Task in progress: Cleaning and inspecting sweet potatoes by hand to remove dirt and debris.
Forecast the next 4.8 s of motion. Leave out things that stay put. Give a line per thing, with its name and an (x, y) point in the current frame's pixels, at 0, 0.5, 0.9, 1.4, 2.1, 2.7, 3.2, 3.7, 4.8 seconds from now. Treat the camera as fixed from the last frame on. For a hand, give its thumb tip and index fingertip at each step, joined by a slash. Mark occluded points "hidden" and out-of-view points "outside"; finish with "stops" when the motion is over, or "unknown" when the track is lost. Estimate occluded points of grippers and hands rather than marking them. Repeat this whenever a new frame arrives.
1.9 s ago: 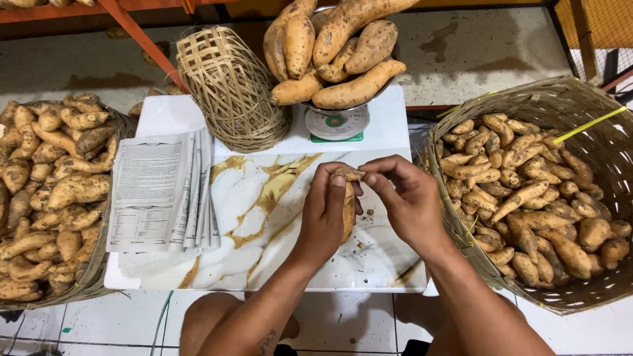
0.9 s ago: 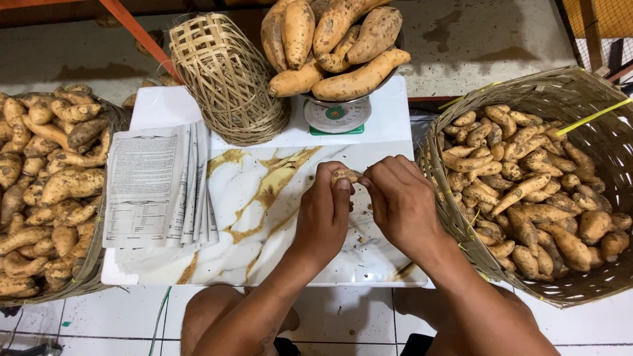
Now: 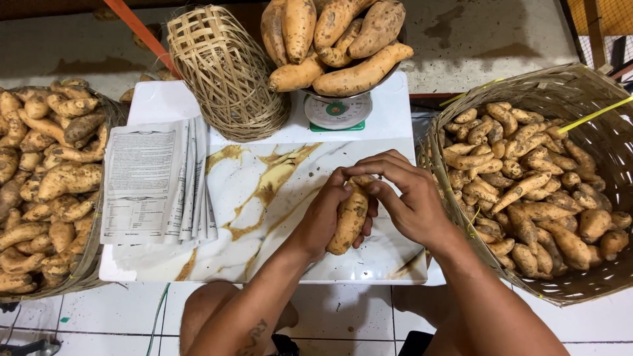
sweet potato with dirt spots: (350, 215) (352, 211) (348, 205) (359, 189) (341, 164) (344, 175) (353, 182) (359, 192) (354, 174)
left hand: (349, 185)/(367, 176) (348, 183)/(361, 174) (337, 168)/(354, 175) (370, 198)/(356, 174) (343, 170)/(326, 149) (336, 171)/(337, 147) (356, 179)/(348, 153) (348, 177)/(358, 163) (343, 167)/(342, 140)
right hand: (368, 182)/(356, 175) (377, 162)/(344, 164) (378, 172)/(337, 153) (380, 156)/(351, 158) (374, 173)/(364, 146) (350, 184)/(346, 134) (365, 164)/(354, 129) (359, 169)/(352, 148) (375, 168)/(348, 185)

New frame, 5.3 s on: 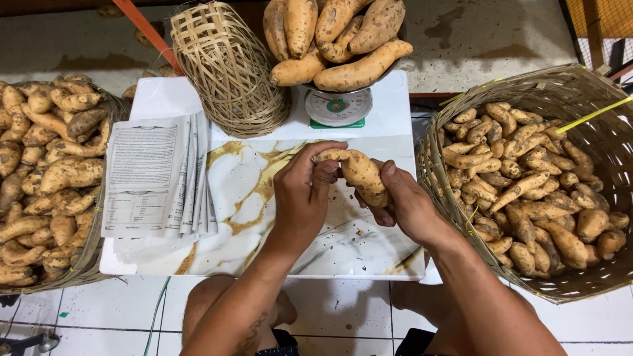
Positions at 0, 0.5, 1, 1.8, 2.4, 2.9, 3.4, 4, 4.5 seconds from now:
sweet potato with dirt spots: (364, 176) (378, 160) (410, 144) (394, 152) (353, 191) (360, 185) (400, 166) (345, 164) (333, 159)
small sweet potato tip piece: hidden (325, 146) (340, 182) (362, 233) stops
left hand: (335, 160)/(345, 148) (310, 145)/(333, 139) (359, 208)/(364, 200) (368, 193)/(363, 179) (332, 173)/(362, 158) (328, 167)/(352, 136) (351, 209)/(357, 209) (319, 152)/(341, 133) (321, 153)/(341, 139)
right hand: (394, 159)/(352, 186) (408, 152)/(365, 159) (443, 138)/(397, 140) (423, 145)/(384, 147) (385, 156)/(342, 201) (395, 159)/(348, 200) (436, 140)/(382, 173) (346, 189)/(361, 136) (335, 189)/(329, 144)

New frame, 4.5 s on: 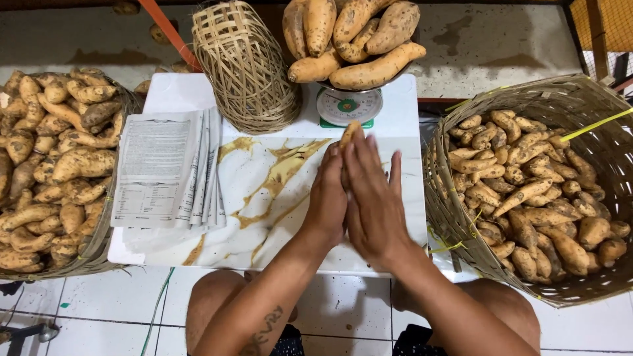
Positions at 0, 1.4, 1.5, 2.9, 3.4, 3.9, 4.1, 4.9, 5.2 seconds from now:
sweet potato with dirt spots: (348, 155) (362, 153) (361, 155) (375, 174) (376, 180) (386, 185) (359, 158) (370, 170) (377, 165)
left hand: (337, 150)/(355, 137) (354, 146)/(365, 142) (354, 148)/(365, 144) (372, 151)/(389, 152) (372, 155)/(379, 165) (377, 159)/(384, 169) (354, 139)/(361, 149) (360, 152)/(371, 162) (358, 149)/(368, 160)
right hand: (350, 184)/(346, 140) (368, 155)/(370, 107) (366, 155)/(367, 108) (390, 150)/(370, 143) (396, 152)/(369, 145) (418, 140)/(375, 152) (368, 171)/(369, 125) (373, 175)/(377, 126) (390, 167)/(376, 134)

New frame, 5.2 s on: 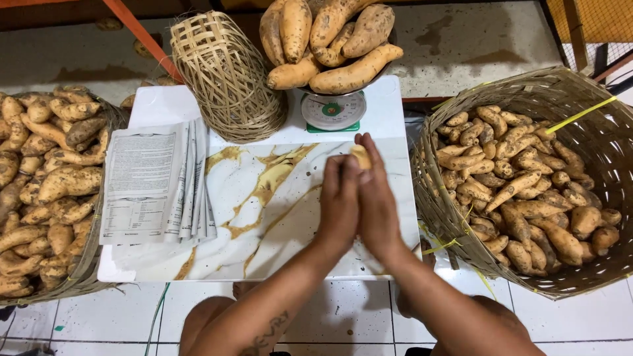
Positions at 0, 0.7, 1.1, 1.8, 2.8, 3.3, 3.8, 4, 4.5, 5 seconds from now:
sweet potato with dirt spots: (360, 168) (344, 171) (357, 171) (350, 172) (337, 171) (355, 172) (358, 181) (362, 175) (369, 200) (361, 158)
left hand: (340, 154)/(352, 164) (332, 160)/(343, 159) (349, 163)/(356, 162) (330, 157)/(339, 154) (332, 156)/(339, 147) (346, 163)/(355, 156) (351, 166)/(359, 157) (351, 163)/(366, 159) (352, 161)/(378, 172) (359, 149)/(350, 147)
right hand: (371, 170)/(358, 138) (344, 181)/(334, 143) (359, 172)/(351, 133) (355, 174)/(356, 132) (335, 193)/(340, 135) (351, 182)/(359, 125) (338, 201)/(348, 151) (333, 205)/(338, 152) (387, 153)/(373, 127) (391, 153)/(379, 138)

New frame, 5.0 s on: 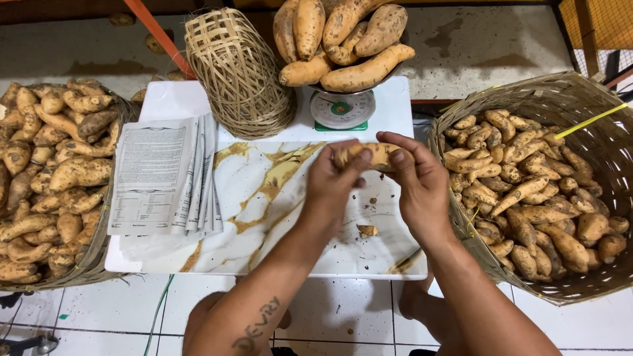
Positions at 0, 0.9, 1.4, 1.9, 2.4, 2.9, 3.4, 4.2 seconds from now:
sweet potato with dirt spots: (368, 156) (371, 166) (371, 168) (356, 176) (356, 179) (355, 177) (369, 166) (364, 168)
left hand: (366, 147)/(357, 145) (346, 149)/(362, 119) (354, 160)/(379, 137) (340, 166)/(361, 159) (340, 166)/(358, 162) (337, 160)/(355, 161) (351, 157)/(379, 133) (392, 182)/(383, 147)
right hand: (398, 151)/(386, 136) (382, 182)/(369, 157) (374, 190)/(365, 163) (355, 199)/(354, 178) (356, 205)/(352, 182) (353, 201)/(351, 177) (364, 181)/(366, 156) (393, 169)/(391, 156)

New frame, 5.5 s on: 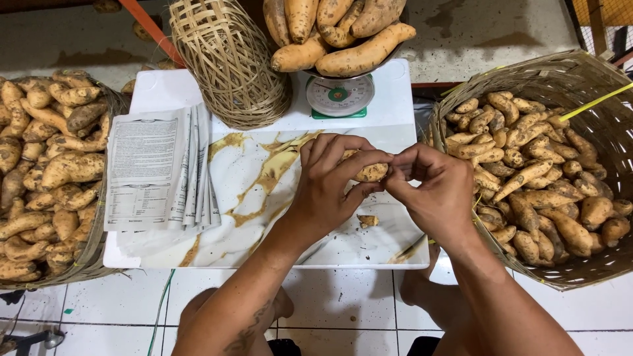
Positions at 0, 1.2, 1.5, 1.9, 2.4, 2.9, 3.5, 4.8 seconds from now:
sweet potato with dirt spots: (364, 168) (357, 162) (358, 165) (357, 168) (356, 168) (359, 171) (350, 172) (354, 183)
left hand: (386, 182)/(391, 155) (380, 177)/(380, 139) (376, 180)/(371, 149) (373, 180)/(370, 154) (368, 176)/(371, 159) (368, 170)/(373, 166) (342, 147)/(366, 151) (362, 180)/(370, 173)
right hand: (391, 173)/(392, 166) (387, 166)/(386, 151) (388, 170)/(389, 156) (392, 167)/(388, 162) (390, 170)/(386, 162) (393, 167)/(385, 165) (409, 166)/(396, 154) (385, 182)/(381, 170)

